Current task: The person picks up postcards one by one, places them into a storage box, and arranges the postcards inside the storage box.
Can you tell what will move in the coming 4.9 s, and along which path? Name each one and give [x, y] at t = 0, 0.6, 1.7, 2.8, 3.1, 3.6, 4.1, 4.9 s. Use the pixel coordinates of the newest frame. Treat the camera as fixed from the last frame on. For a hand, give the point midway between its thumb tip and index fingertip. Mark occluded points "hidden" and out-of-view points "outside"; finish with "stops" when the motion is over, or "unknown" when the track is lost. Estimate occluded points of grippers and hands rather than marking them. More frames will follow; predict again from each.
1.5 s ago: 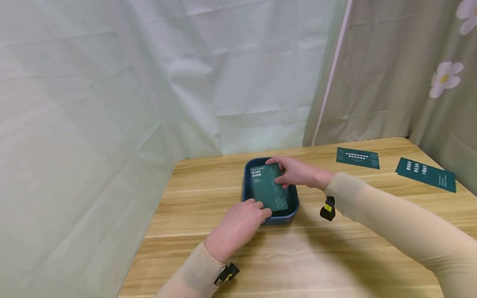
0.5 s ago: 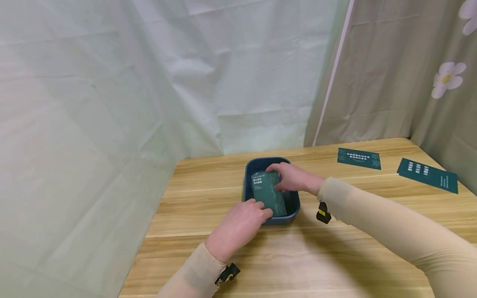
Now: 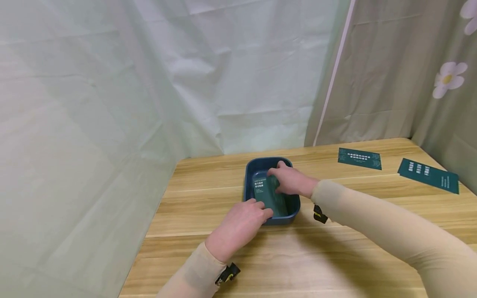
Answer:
right hand: [263, 183] [265, 189] [255, 193] [261, 194] [261, 193] [262, 193] [261, 194] [257, 178]

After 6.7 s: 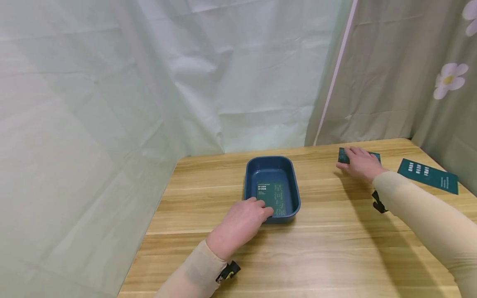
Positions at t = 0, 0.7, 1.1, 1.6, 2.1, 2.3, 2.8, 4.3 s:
dark green postcard with two long text lines: [360, 157] [360, 157] [359, 160] [356, 165] [354, 169] [352, 172] [346, 179] [346, 183]

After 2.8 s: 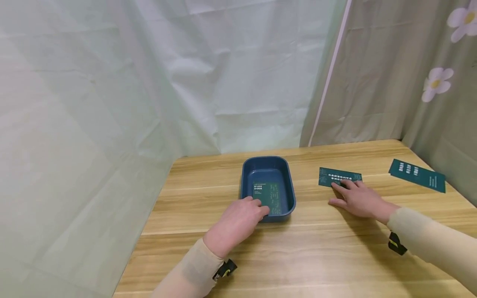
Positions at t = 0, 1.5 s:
right hand: [324, 193] [324, 177]

